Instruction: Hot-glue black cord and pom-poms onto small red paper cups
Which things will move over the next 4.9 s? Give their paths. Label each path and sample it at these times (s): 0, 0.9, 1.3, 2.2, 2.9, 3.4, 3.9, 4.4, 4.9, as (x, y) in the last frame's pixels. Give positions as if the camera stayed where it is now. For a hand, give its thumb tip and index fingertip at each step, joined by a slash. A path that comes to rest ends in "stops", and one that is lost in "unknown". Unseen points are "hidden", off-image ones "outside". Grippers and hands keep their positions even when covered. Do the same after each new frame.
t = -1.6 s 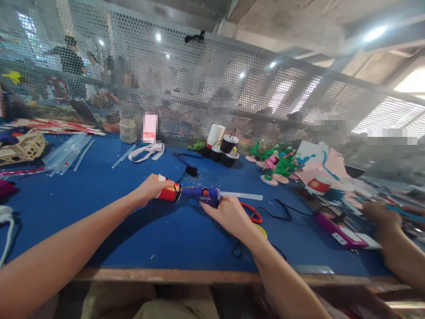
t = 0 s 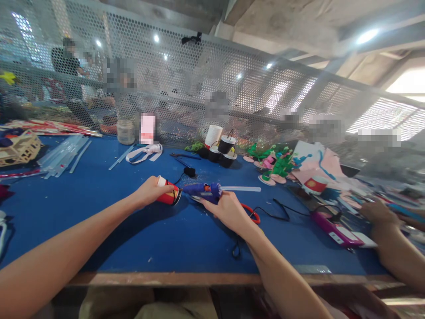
red paper cup: (169, 193) (170, 193) (169, 193) (168, 193) (172, 190) (171, 191) (177, 196) (176, 200) (179, 202)
blue hot glue gun: (206, 191) (205, 188) (205, 189) (202, 196) (217, 176) (232, 187) stops
left hand: (177, 187)/(166, 194) (177, 189)/(167, 197) (177, 188)/(165, 195) (175, 186)/(166, 192) (177, 188)/(166, 195) (178, 195)/(170, 201) (183, 191)/(176, 198) (183, 192)/(179, 197) (186, 197)/(181, 203)
right hand: (202, 198)/(210, 209) (201, 196)/(209, 209) (202, 198)/(210, 210) (201, 203)/(207, 213) (217, 176)/(223, 185) (174, 188)/(176, 191) (191, 179)/(191, 174) (194, 180)/(193, 177) (194, 180)/(191, 178)

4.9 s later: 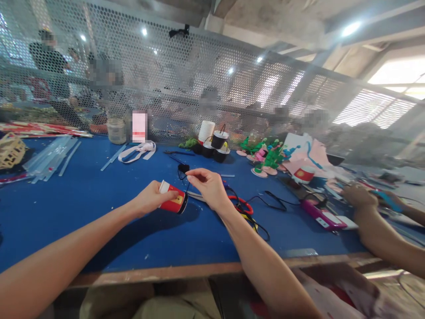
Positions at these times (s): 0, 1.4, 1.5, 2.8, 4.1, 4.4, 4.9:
red paper cup: (173, 199) (174, 196) (174, 196) (169, 188) (168, 187) (164, 186) (171, 186)
left hand: (181, 194)/(175, 200) (178, 192)/(176, 199) (178, 192)/(178, 197) (175, 182)/(175, 187) (175, 182)/(173, 186) (170, 175)/(168, 181) (177, 189)/(178, 196)
right hand: (188, 177)/(185, 175) (182, 184)/(180, 183) (182, 184)/(180, 183) (190, 177)/(192, 179) (188, 178)/(193, 179) (206, 171)/(203, 168) (188, 173)/(187, 188)

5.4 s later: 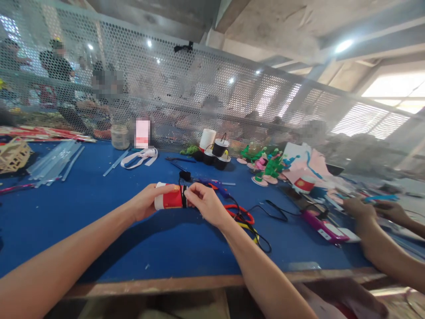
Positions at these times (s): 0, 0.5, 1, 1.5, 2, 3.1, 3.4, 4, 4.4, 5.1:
red paper cup: (171, 197) (170, 198) (170, 198) (168, 198) (165, 199) stops
blue hot glue gun: (221, 189) (221, 189) (221, 189) (213, 184) (215, 168) (198, 198) (198, 201) stops
left hand: (179, 186)/(181, 192) (180, 192)/(177, 200) (178, 193)/(165, 201) (177, 194)/(163, 199) (173, 193)/(160, 199) (170, 192)/(163, 197) stops
right hand: (184, 192)/(188, 198) (184, 192)/(175, 185) (221, 166)/(214, 164) (213, 188)/(221, 191) (206, 178)/(207, 179) (195, 208)/(201, 215) (195, 210)/(200, 217) (194, 212)/(201, 221) (194, 214)/(198, 221) (195, 211)/(195, 214)

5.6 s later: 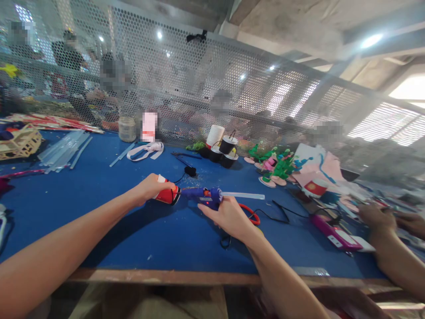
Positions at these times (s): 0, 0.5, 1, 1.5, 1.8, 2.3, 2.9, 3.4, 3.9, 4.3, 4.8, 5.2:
red paper cup: (167, 192) (168, 193) (169, 192) (168, 192) (168, 193) (169, 193) (168, 193) (168, 193) (167, 192) (168, 193) (169, 192) (180, 183)
blue hot glue gun: (205, 195) (206, 192) (206, 190) (205, 189) (206, 191) (206, 191) (206, 194) (202, 200) (202, 198) (204, 190) (204, 185) (224, 163)
left hand: (176, 186)/(167, 191) (178, 187)/(167, 192) (179, 188)/(165, 192) (180, 188)/(164, 192) (179, 188)/(167, 193) (179, 187)/(167, 193) (177, 187)/(167, 193) (176, 186)/(167, 191) (177, 186)/(169, 191) (179, 187)/(167, 191) (179, 186)/(165, 192) (187, 190)/(171, 196)
right hand: (201, 203)/(206, 213) (202, 202)/(207, 211) (201, 199)/(208, 211) (201, 198)/(207, 210) (201, 201)/(208, 213) (201, 200)/(208, 211) (200, 205)/(210, 216) (199, 209)/(200, 211) (199, 207)/(203, 214) (200, 199)/(204, 209) (198, 195)/(203, 206) (221, 169)/(221, 176)

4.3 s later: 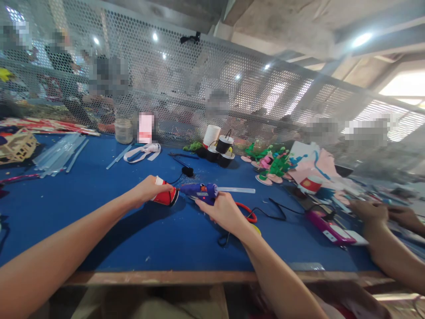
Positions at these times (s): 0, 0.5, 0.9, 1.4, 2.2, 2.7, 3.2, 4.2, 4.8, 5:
red paper cup: (166, 194) (167, 194) (177, 184) (181, 187) (181, 197) (175, 196) (173, 196) (180, 198) stops
blue hot glue gun: (201, 191) (201, 186) (221, 163) (213, 179) (227, 183) stops
left hand: (176, 188)/(165, 193) (177, 187)/(163, 193) (184, 191)/(168, 197) (189, 196)/(173, 202) (189, 201)/(175, 209) (185, 193)/(171, 198) (182, 190)/(173, 196) (188, 199)/(173, 207) (187, 203)/(172, 209) (186, 202)/(171, 208)
right hand: (197, 199)/(202, 209) (196, 195)/(201, 206) (218, 169)/(219, 176) (216, 174)/(215, 180) (183, 186)/(186, 188) (196, 177)/(197, 181) (197, 176)/(200, 181) (192, 177)/(194, 183) (188, 181)/(190, 186) (189, 181)/(190, 185)

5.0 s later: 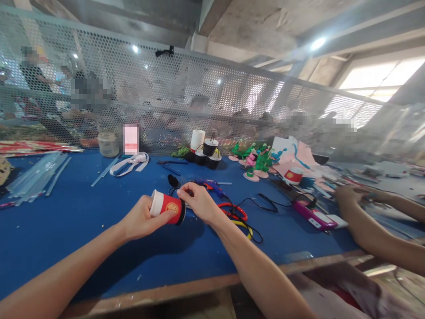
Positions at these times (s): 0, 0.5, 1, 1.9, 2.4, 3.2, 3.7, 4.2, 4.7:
red paper cup: (168, 208) (169, 208) (163, 199) (164, 204) (164, 205) (161, 203) (157, 206) stops
blue hot glue gun: (214, 187) (214, 187) (214, 187) (214, 187) (211, 181) (206, 172) (193, 199) (192, 203) (192, 206)
left hand: (175, 213)/(161, 222) (175, 214)/(162, 222) (170, 198)/(167, 207) (171, 198)/(169, 204) (171, 197)/(167, 207) (168, 199)/(159, 209) (165, 199)/(158, 206) stops
right hand: (177, 191)/(179, 195) (177, 190)/(180, 195) (176, 187)/(180, 199) (179, 192)/(171, 185) (190, 179)/(186, 176) (201, 180)/(204, 184) (188, 211)/(193, 216) (190, 212)/(195, 219) (190, 214)/(194, 220)

